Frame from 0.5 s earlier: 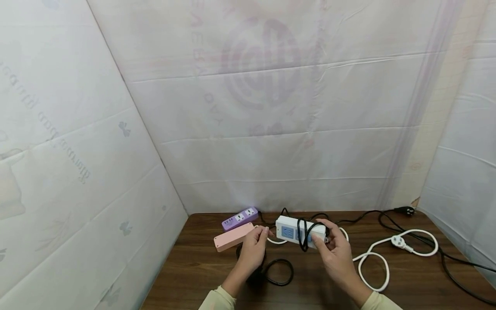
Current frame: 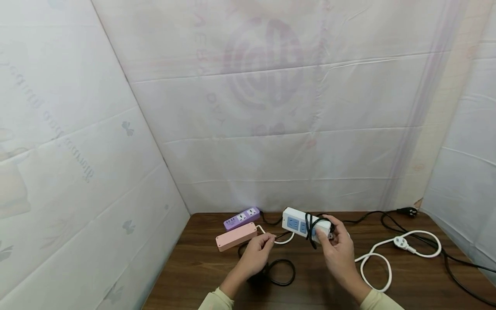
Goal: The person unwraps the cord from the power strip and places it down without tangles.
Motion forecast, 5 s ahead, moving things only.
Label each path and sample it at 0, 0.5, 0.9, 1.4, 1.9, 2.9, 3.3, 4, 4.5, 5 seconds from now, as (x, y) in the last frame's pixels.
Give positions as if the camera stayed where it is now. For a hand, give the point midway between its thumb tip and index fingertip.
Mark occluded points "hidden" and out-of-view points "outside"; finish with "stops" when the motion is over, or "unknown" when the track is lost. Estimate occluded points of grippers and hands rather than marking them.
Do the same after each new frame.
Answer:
white power strip with blue sockets and black cord: (306, 225) (308, 220) (305, 221) (302, 221) (301, 221) (306, 228) (307, 230) (306, 236) stops
left hand: (271, 241) (275, 241) (276, 237) (301, 248) (311, 250) (290, 243) (280, 239) (272, 232) stops
right hand: (315, 224) (317, 220) (312, 221) (309, 221) (309, 222) (313, 226) (315, 227) (313, 233) stops

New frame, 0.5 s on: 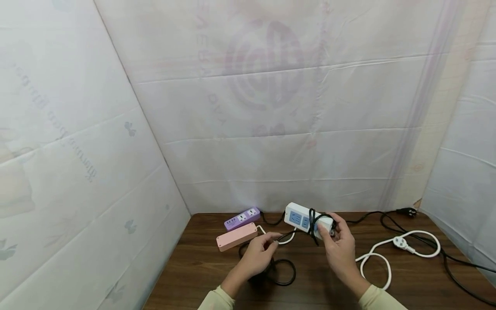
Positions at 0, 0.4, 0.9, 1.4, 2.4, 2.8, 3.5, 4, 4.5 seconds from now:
white power strip with blue sockets and black cord: (308, 220) (305, 221) (302, 221) (302, 221) (306, 227) (308, 230) (306, 236) stops
left hand: (275, 240) (276, 237) (301, 248) (311, 249) (290, 242) (281, 239) (273, 232) stops
right hand: (317, 220) (312, 220) (309, 221) (309, 222) (314, 226) (315, 227) (314, 232) stops

